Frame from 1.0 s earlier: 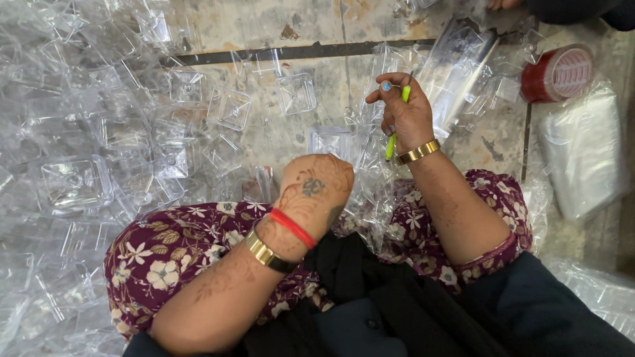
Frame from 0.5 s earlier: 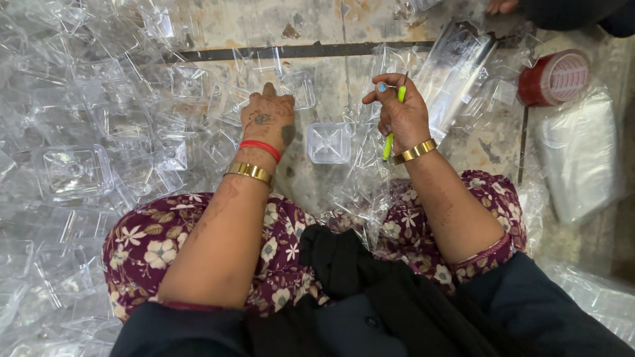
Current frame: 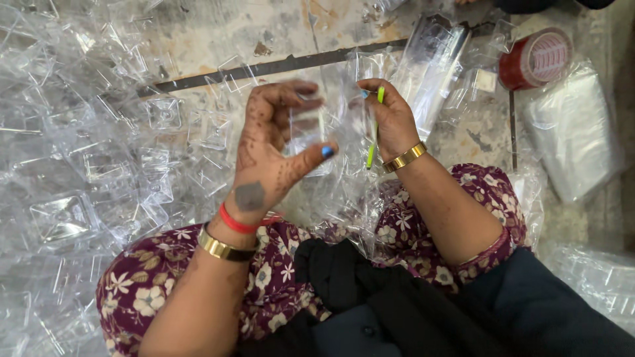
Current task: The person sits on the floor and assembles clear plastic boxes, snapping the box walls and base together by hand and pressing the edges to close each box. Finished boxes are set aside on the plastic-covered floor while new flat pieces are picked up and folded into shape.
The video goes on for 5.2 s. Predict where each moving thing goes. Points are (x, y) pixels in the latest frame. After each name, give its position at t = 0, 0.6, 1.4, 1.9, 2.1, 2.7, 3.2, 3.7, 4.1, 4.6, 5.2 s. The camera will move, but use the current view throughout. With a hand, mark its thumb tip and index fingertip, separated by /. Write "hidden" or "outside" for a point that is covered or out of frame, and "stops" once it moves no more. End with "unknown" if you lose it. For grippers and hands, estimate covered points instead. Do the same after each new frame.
lime green cutter: (375, 127) (384, 101) (357, 148) (362, 166) (361, 172) (353, 138) (364, 152) (376, 125) (376, 127) (378, 134) (370, 140)
clear square plastic lid: (319, 121) (330, 133) (337, 157) (332, 151) (335, 161) (326, 161) (324, 144) (315, 126) (334, 112) (333, 129) (329, 179)
left hand: (329, 150)/(301, 101) (329, 150)/(300, 80) (328, 124)/(332, 139) (318, 115)/(329, 125) (329, 125)/(333, 138) (304, 106)/(327, 131) (314, 117)/(328, 105) (297, 109)/(301, 100) (339, 146)/(307, 84) (302, 110)/(331, 113) (331, 140)/(337, 163)
right hand: (363, 99)/(360, 84) (386, 103)/(375, 95) (350, 204)/(355, 146) (341, 190)/(365, 159) (347, 207)/(360, 164) (346, 199)/(350, 134) (348, 170)/(362, 156) (391, 119)/(367, 130) (355, 151)/(361, 95) (370, 161)/(355, 127) (358, 197)/(358, 138)

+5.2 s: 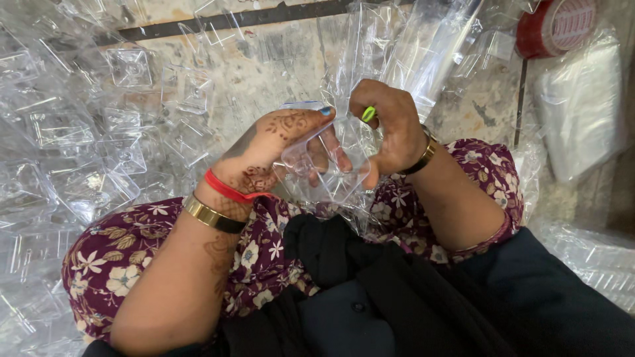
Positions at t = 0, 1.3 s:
clear square plastic lid: (322, 159) (320, 119)
left hand: (326, 114)/(331, 140) (297, 70)/(312, 93)
right hand: (352, 178)/(355, 112) (330, 160)/(341, 80)

